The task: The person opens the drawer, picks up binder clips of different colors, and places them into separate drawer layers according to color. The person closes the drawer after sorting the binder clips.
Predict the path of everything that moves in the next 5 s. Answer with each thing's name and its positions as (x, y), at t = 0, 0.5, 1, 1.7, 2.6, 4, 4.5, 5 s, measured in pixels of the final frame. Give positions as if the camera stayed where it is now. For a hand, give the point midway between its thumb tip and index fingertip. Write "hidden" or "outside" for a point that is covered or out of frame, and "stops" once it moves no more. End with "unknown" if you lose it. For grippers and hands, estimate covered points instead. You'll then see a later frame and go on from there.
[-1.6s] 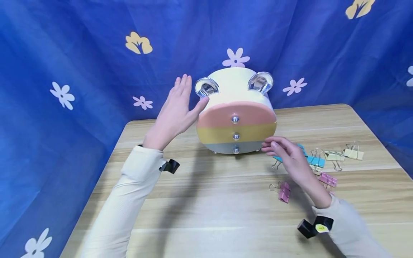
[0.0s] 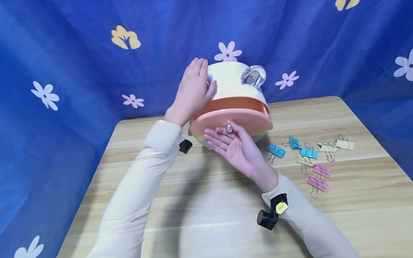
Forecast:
pink drawer: (230, 118) (231, 126) stops
pink binder clip: (282, 183) (282, 183) (282, 183) (282, 174) (277, 165) (269, 115) (247, 121) (241, 124)
right hand: (213, 125) (213, 139) (223, 155) (268, 174) (269, 165) (271, 115) (242, 115) (255, 114)

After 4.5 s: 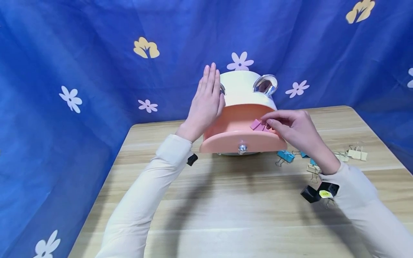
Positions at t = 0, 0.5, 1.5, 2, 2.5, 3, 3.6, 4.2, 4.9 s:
pink binder clip: (329, 191) (329, 191) (329, 191) (327, 195) (327, 195) (327, 181) (307, 148) (278, 122) (242, 126)
right hand: (254, 121) (266, 119) (321, 187) (325, 196) (318, 192) (320, 175) (301, 145) (272, 118) (229, 121)

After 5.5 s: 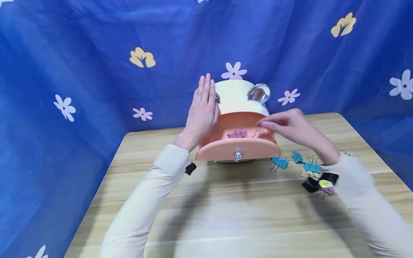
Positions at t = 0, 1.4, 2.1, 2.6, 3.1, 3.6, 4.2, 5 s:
pink binder clip: (327, 190) (324, 187) (308, 157) (284, 130) (258, 122) (247, 125) (247, 128) (247, 128)
right hand: (251, 124) (315, 183) (302, 153) (277, 125) (249, 118) (236, 122) (236, 121) (226, 167)

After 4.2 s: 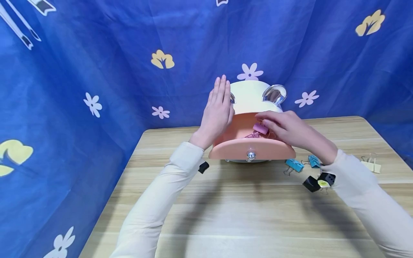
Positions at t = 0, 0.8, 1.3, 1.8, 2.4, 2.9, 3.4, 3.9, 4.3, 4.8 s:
pink drawer: (252, 140) (252, 140) (252, 137) (253, 128) (251, 124) stops
yellow drawer: hidden hidden hidden (248, 145) (248, 145) (250, 142) (251, 144) (254, 153) (255, 157) (254, 157)
right hand: (250, 121) (238, 166) (235, 152) (236, 138) (231, 156) (235, 143) (237, 148) (241, 166) (245, 180) (293, 182)

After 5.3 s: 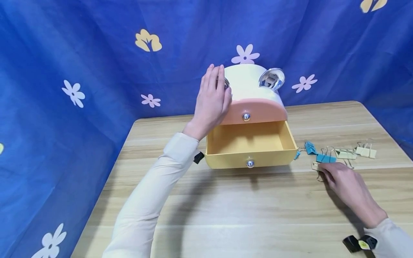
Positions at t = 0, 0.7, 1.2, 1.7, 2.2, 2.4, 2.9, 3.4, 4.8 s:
yellow binder clip: (321, 167) (318, 153) (311, 141) (282, 133) (272, 137) (273, 143) (272, 147) stops
yellow binder clip: (366, 152) (366, 152) (366, 152) (366, 152) (366, 152) (366, 152) (366, 152) (366, 152) (366, 166)
right hand: (313, 170) (323, 150) (315, 136) (282, 128) (264, 133) (261, 137) (261, 142) (279, 133) (350, 150)

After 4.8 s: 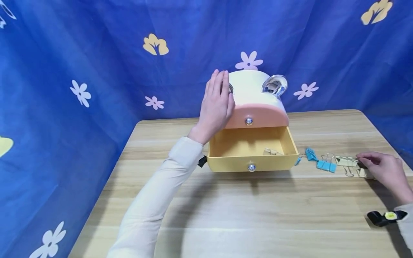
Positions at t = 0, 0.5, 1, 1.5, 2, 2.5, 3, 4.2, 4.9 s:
yellow binder clip: (366, 173) (367, 176) (365, 158) (324, 144) (286, 140) hidden hidden (246, 154) (246, 154)
right hand: (350, 156) (356, 159) (351, 138) (310, 127) (267, 128) (228, 153) (217, 157) (336, 151) (337, 162)

